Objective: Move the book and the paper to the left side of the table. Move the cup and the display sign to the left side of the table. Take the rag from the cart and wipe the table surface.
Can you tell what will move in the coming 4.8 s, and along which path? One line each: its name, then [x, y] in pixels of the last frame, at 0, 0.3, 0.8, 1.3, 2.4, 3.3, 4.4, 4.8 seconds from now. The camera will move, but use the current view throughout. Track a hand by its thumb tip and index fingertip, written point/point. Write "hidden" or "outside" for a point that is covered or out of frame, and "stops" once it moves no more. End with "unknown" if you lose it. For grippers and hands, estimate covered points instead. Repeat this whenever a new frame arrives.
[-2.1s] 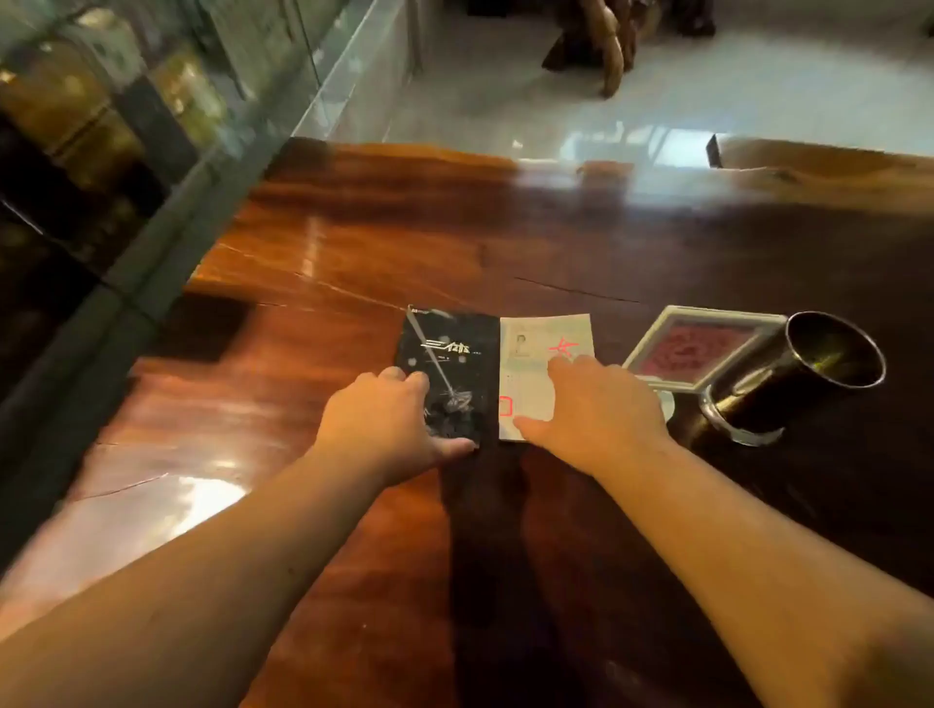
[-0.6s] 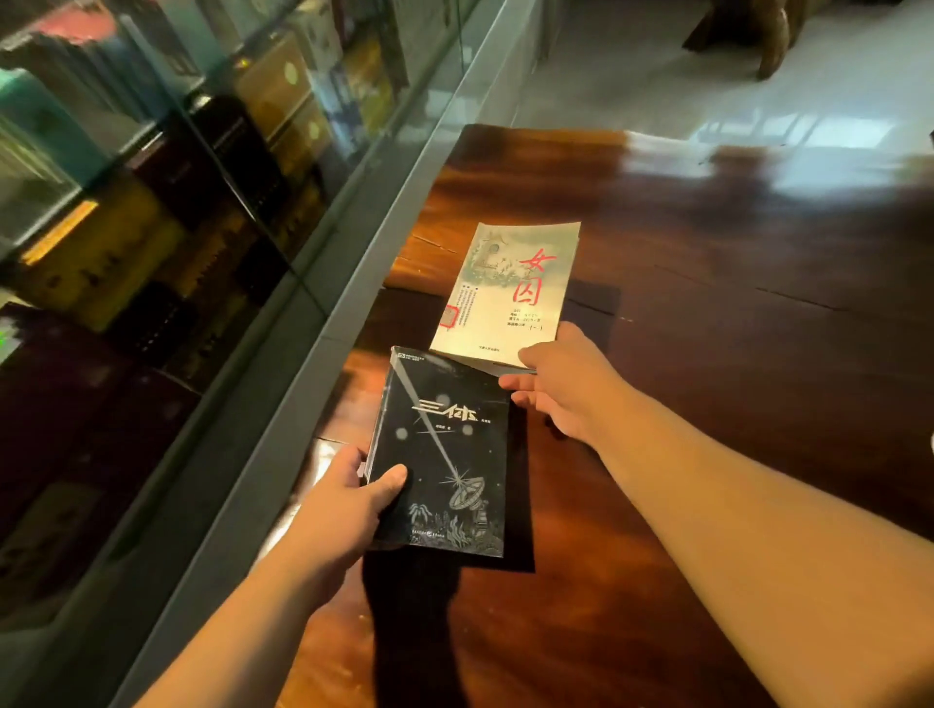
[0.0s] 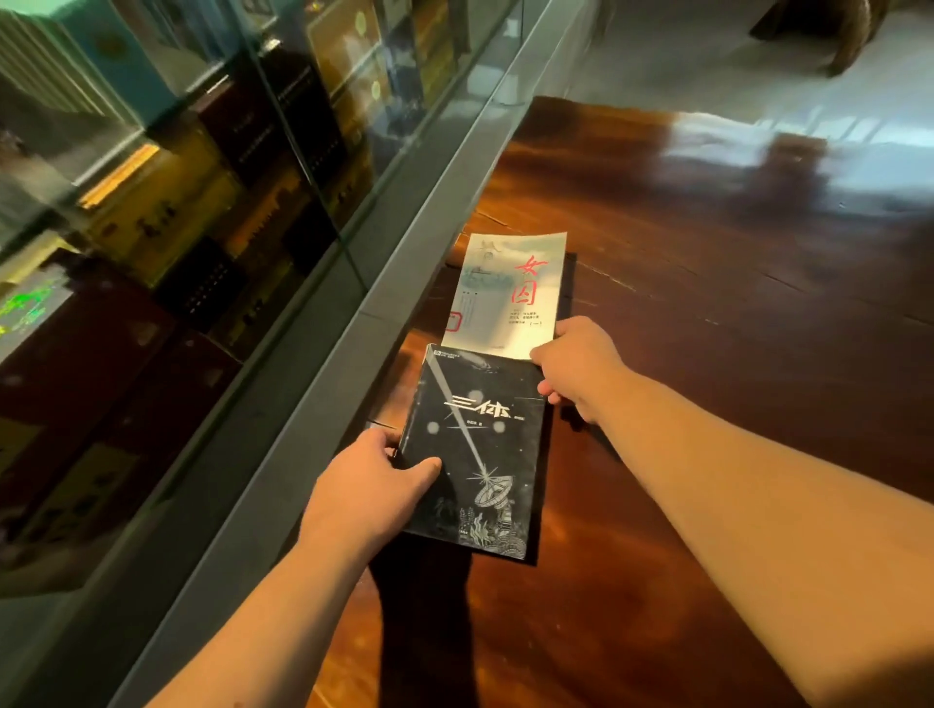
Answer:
black book: [471, 450] [472, 477] stops
white-framed red display sign: outside outside outside outside [631, 320] [609, 324] stops
shiny metal cup: outside outside outside outside [786, 349] hidden hidden hidden
left hand: [441, 456]/[406, 446] [521, 422]/[457, 351] outside outside [657, 279]/[675, 272] outside unknown
right hand: [546, 357]/[549, 335] [615, 389]/[641, 289] outside outside [853, 364]/[868, 370] outside unknown

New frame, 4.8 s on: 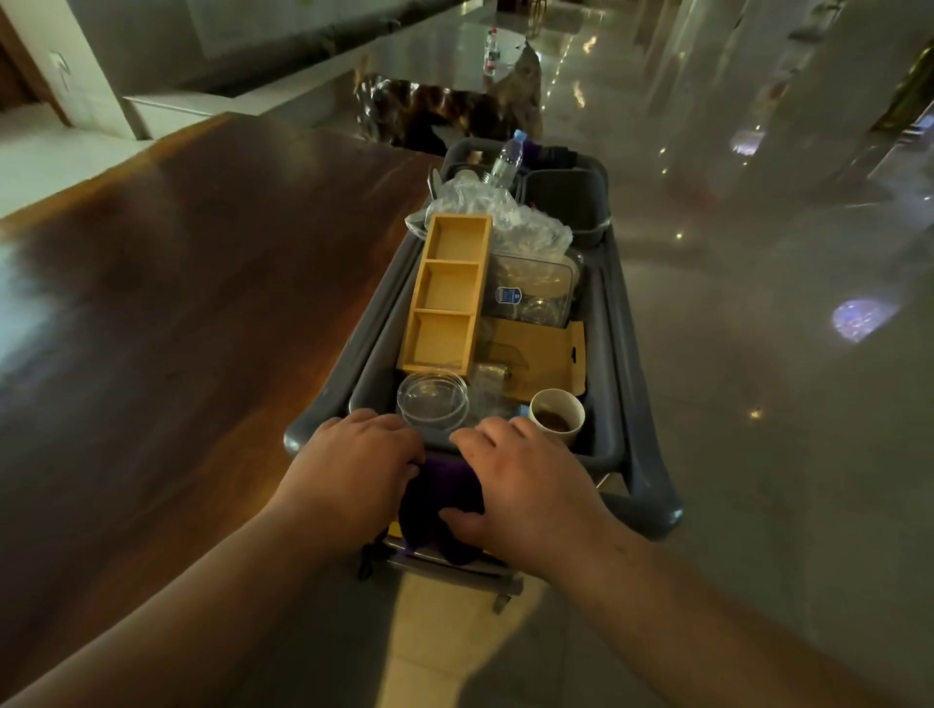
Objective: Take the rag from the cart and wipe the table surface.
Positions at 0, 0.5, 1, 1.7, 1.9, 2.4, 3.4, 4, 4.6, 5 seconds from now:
purple rag: [438, 504] [244, 475] outside outside outside outside hidden hidden outside outside
left hand: [422, 458]/[429, 455] [203, 408]/[223, 402] unknown
right hand: [436, 511]/[452, 437] [293, 457]/[317, 461] outside unknown

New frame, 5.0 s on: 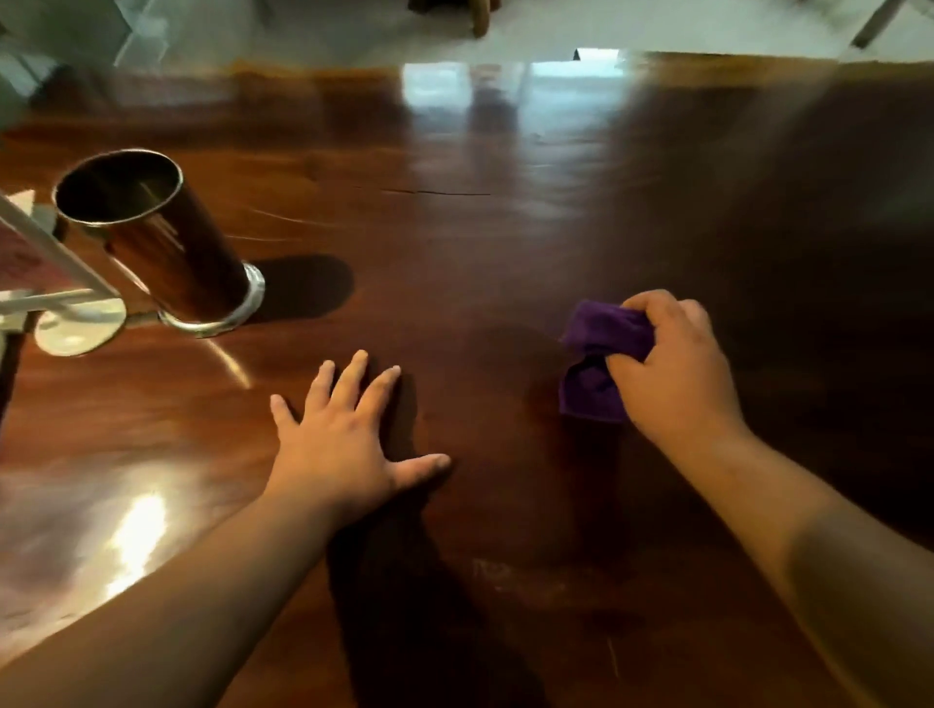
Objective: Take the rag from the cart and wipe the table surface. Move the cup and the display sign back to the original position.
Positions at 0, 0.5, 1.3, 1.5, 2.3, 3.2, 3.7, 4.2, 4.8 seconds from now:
white-framed red display sign: [32, 266] [32, 266] [32, 266] [32, 266] [32, 266] [6, 246] [282, 205] [519, 211] [466, 228]
shiny metal cup: [163, 244] [163, 244] [163, 244] [163, 244] [163, 244] [177, 250] [439, 217] [611, 255] [633, 243]
purple rag: [601, 358] [436, 401] [546, 341] [431, 418] [415, 429] [236, 551] stops
left hand: [448, 455]/[394, 359] [457, 446]/[402, 363] [457, 446]/[404, 365] [456, 446]/[403, 363] [338, 492]/[318, 422] outside [245, 135]/[242, 134] [519, 159]/[508, 156] [265, 172]/[193, 73]
right hand: [618, 358]/[622, 317] [451, 406]/[447, 369] [559, 342]/[555, 318] [454, 417]/[437, 377] [415, 450]/[405, 396] [107, 246]/[123, 214] [432, 199]/[440, 205] [647, 243]/[647, 247] [314, 101]/[340, 39]

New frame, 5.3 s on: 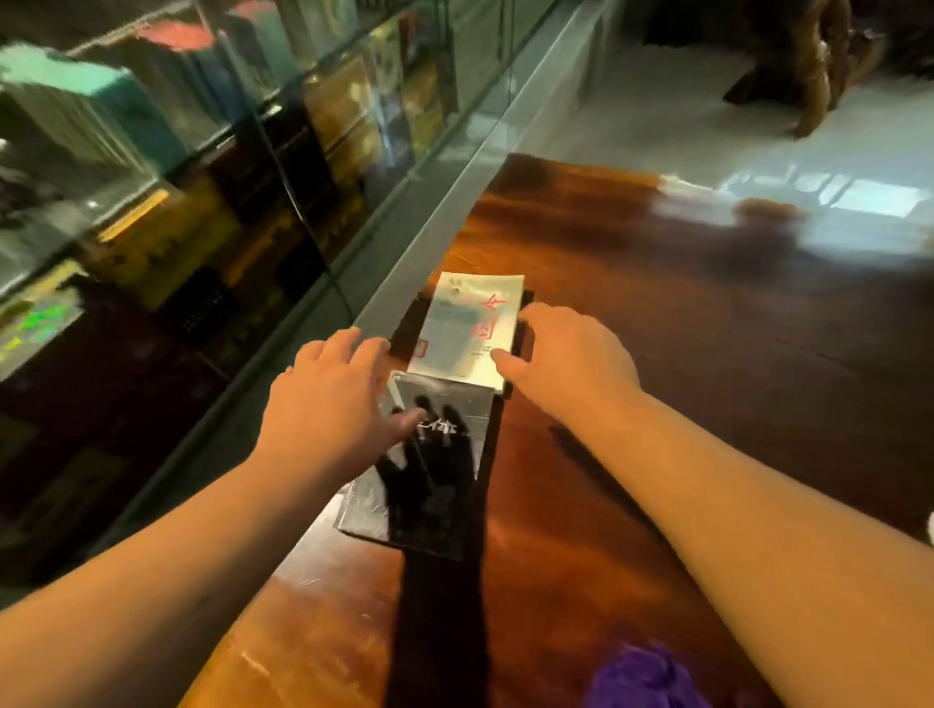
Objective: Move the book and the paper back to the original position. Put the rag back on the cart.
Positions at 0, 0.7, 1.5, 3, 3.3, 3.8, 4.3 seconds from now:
black book: [423, 464] [426, 460] [694, 428] [727, 485] [727, 485] [727, 485] hidden
cream paper booklet with red characters: [468, 328] [474, 321] [870, 484] [871, 518] [871, 518] [871, 518] hidden
purple rag: [642, 682] [642, 682] [642, 682] [634, 668] outside outside hidden
left hand: [432, 411]/[385, 340] [429, 457]/[375, 424] [675, 392]/[643, 373] outside outside unknown
right hand: [496, 352]/[523, 321] [483, 352]/[510, 337] [923, 519]/outside outside outside unknown

